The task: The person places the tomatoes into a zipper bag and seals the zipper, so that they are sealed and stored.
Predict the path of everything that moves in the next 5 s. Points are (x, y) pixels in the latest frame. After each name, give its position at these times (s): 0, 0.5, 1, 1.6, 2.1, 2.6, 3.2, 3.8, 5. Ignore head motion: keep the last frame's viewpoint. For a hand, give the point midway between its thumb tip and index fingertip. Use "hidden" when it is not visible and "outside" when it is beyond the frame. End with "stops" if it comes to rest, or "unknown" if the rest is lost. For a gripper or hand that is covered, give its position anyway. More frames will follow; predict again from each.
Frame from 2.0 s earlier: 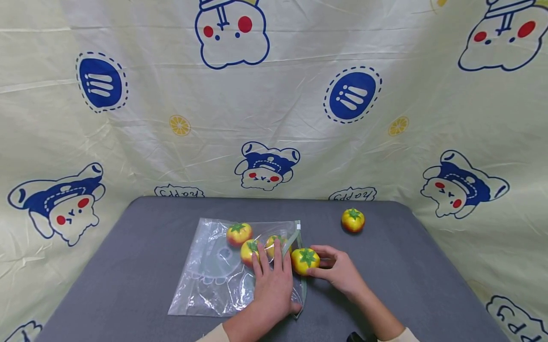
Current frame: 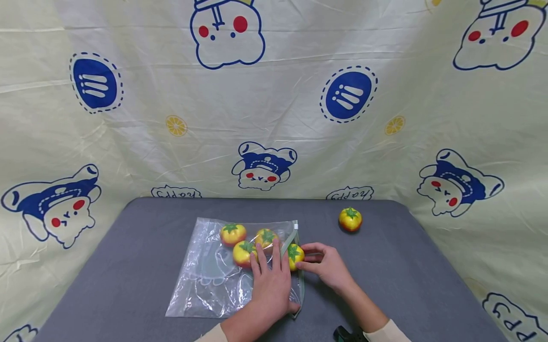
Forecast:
yellow-red tomato: (292, 256) (289, 256) (287, 255) (281, 254) stops
right hand: (307, 253) (305, 251) (303, 251) (302, 250) (303, 250) (314, 242) (331, 230) (347, 218) (360, 214)

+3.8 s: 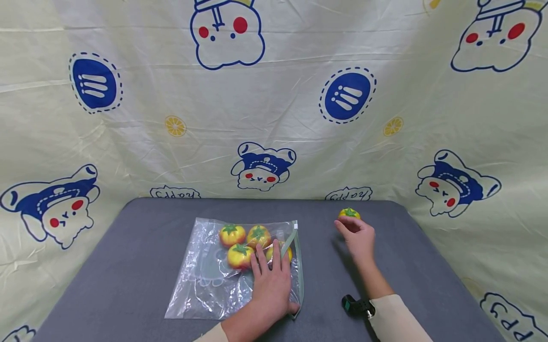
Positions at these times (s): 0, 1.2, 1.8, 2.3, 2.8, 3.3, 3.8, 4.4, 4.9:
yellow-red tomato: (349, 218) (349, 220) (348, 219) (348, 219) (348, 219) (348, 220) (349, 220) (346, 227) (344, 231)
right hand: (346, 219) (359, 214) (358, 215) (359, 216) (360, 217) (359, 217) (360, 218) (357, 224) (354, 228)

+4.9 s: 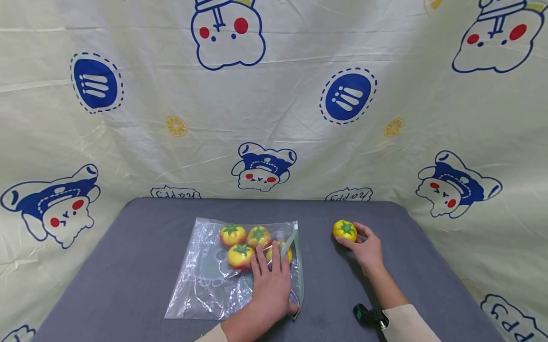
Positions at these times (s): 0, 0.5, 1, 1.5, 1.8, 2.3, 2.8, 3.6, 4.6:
yellow-red tomato: (344, 232) (340, 238) (333, 245) (324, 250) (321, 254) (316, 259) (311, 263) (306, 264) (300, 265)
right hand: (354, 229) (349, 233) (343, 241) (334, 247) (331, 250) (327, 254) (323, 258) (319, 259) (313, 260)

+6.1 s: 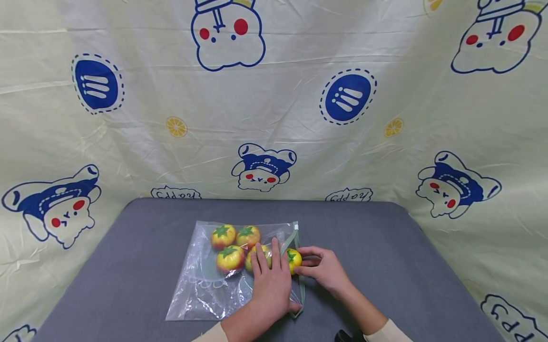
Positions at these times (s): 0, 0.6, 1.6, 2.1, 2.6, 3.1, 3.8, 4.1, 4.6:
yellow-red tomato: (290, 261) (286, 256) (280, 251) stops
left hand: (303, 277) (304, 277) (306, 278) (307, 277) (307, 277) (309, 274) (309, 273) (311, 271) (311, 261)
right hand: (304, 258) (302, 253) (302, 250) (305, 251) (307, 252) (309, 256) (314, 265) (320, 276) (318, 299)

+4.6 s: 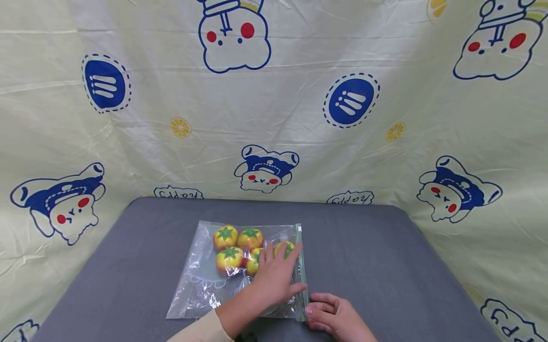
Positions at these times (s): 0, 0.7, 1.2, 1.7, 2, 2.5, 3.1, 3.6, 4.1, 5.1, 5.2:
clear zipper bag: (241, 270) (241, 270) (240, 270) (241, 269) (241, 270) (241, 270) (246, 273) (255, 276) (262, 275) (279, 272) (279, 272)
yellow-red tomato: (258, 262) (258, 262) (258, 262) (258, 262) (260, 263) (259, 264) (260, 269) (267, 265) (274, 261) (287, 257) (288, 257)
yellow-red tomato: (285, 254) (285, 254) (285, 254) (285, 254) (285, 255) (284, 257) (284, 253) (281, 241) (277, 234) (273, 232) (273, 232)
yellow-red tomato: (225, 237) (225, 237) (225, 237) (225, 237) (225, 237) (224, 238) (213, 244) (224, 265) (228, 276) (254, 292) (254, 291)
yellow-red tomato: (230, 261) (230, 261) hidden hidden hidden hidden (237, 272) (239, 279) (254, 285) (284, 287) (284, 287)
yellow-red tomato: (251, 240) (251, 240) hidden hidden hidden hidden (252, 245) (248, 249) (251, 255) (262, 261) (262, 261)
left hand: (313, 262) (302, 231) (302, 224) (305, 226) (307, 227) (301, 228) (292, 219) (278, 211) (265, 211) (254, 219) (254, 221)
right hand: (319, 300) (312, 317) (312, 318) (313, 317) (313, 316) (314, 316) (324, 301) (335, 268) (333, 237) (322, 208) (322, 208)

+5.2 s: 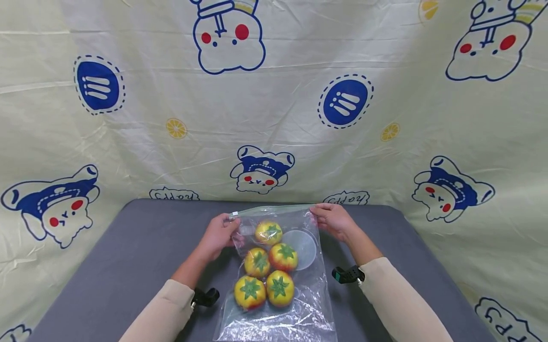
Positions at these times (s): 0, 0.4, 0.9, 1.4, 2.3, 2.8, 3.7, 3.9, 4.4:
right hand: (318, 209) (321, 211) (324, 213) (327, 214) (313, 206) (295, 205) (269, 208) (262, 207) (254, 209)

